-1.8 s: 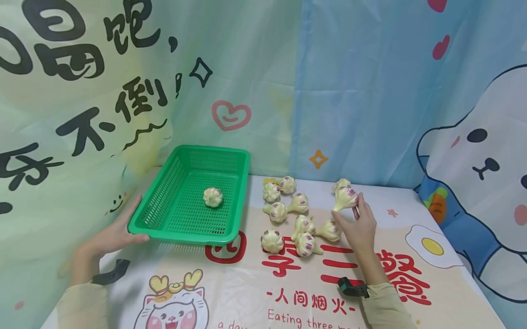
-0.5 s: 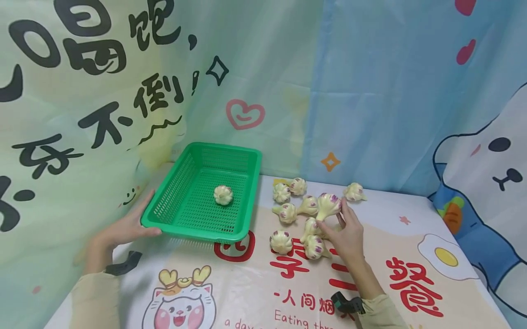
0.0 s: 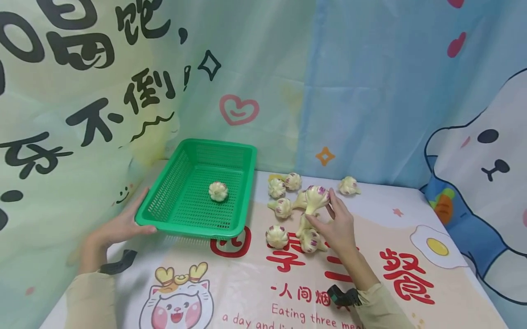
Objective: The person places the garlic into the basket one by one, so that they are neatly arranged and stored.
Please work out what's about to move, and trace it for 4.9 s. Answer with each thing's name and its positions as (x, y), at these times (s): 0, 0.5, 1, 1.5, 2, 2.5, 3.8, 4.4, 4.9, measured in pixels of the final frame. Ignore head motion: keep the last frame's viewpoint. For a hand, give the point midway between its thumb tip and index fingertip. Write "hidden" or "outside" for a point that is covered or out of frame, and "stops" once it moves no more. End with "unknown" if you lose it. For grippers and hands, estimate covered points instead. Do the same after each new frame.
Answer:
garlic bulb: (316, 197) (303, 191) (280, 188) (261, 181) (253, 169) (242, 161) (228, 169) stops
right hand: (323, 200) (312, 196) (290, 193) (271, 183) (261, 173) (252, 163) (235, 170) stops

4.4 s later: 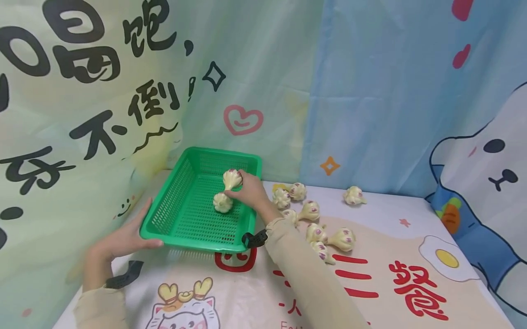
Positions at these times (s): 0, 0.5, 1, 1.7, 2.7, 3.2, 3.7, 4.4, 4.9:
garlic bulb: (232, 179) (233, 182) (233, 182) (226, 192) (219, 196) stops
right hand: (239, 180) (240, 183) (240, 184) (233, 200) (227, 198) (225, 188) (242, 177) (296, 191) (327, 234)

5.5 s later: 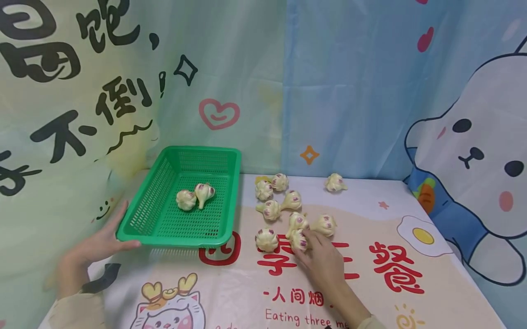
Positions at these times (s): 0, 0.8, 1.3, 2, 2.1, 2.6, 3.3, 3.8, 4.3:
right hand: (302, 238) (309, 233) (307, 233) (306, 235) (306, 235) (305, 236) (306, 235) (305, 233) (306, 227)

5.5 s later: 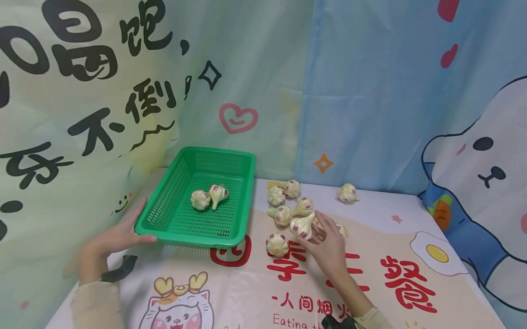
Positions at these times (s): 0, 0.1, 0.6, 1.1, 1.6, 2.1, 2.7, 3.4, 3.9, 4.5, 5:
garlic bulb: (302, 227) (301, 225) (292, 220) (279, 215) (269, 210) (264, 204) (252, 192) (236, 183) (227, 181) (225, 184) (222, 189)
right hand: (311, 222) (310, 220) (302, 215) (289, 210) (279, 205) (274, 198) (262, 187) (246, 178) (238, 176) (233, 178) (231, 183)

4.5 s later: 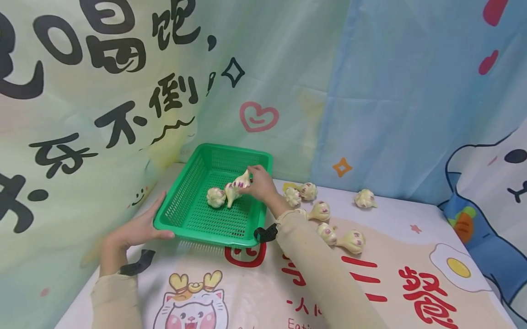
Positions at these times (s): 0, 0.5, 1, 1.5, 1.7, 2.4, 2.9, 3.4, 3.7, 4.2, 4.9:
garlic bulb: (242, 183) (238, 188) (234, 195) (232, 199) (231, 200) (230, 201) (234, 200) stops
right hand: (250, 177) (247, 182) (241, 189) (239, 192) (238, 192) (236, 194) (237, 182) (271, 180) (295, 199) (298, 230) (295, 236)

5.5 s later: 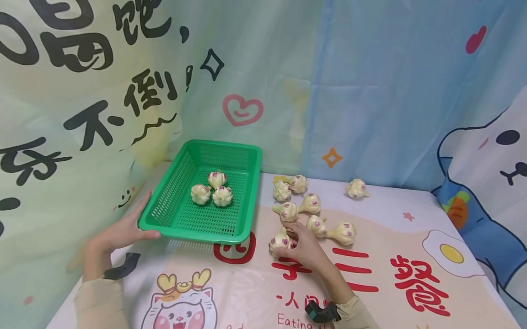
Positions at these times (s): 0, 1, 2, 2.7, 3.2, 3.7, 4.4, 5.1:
garlic bulb: (280, 244) (280, 243) (279, 236) (272, 228) (261, 209) (244, 196) (234, 189) (226, 182)
right hand: (284, 233) (283, 232) (282, 227) (277, 220) (265, 201) (250, 188) (240, 183) (236, 174)

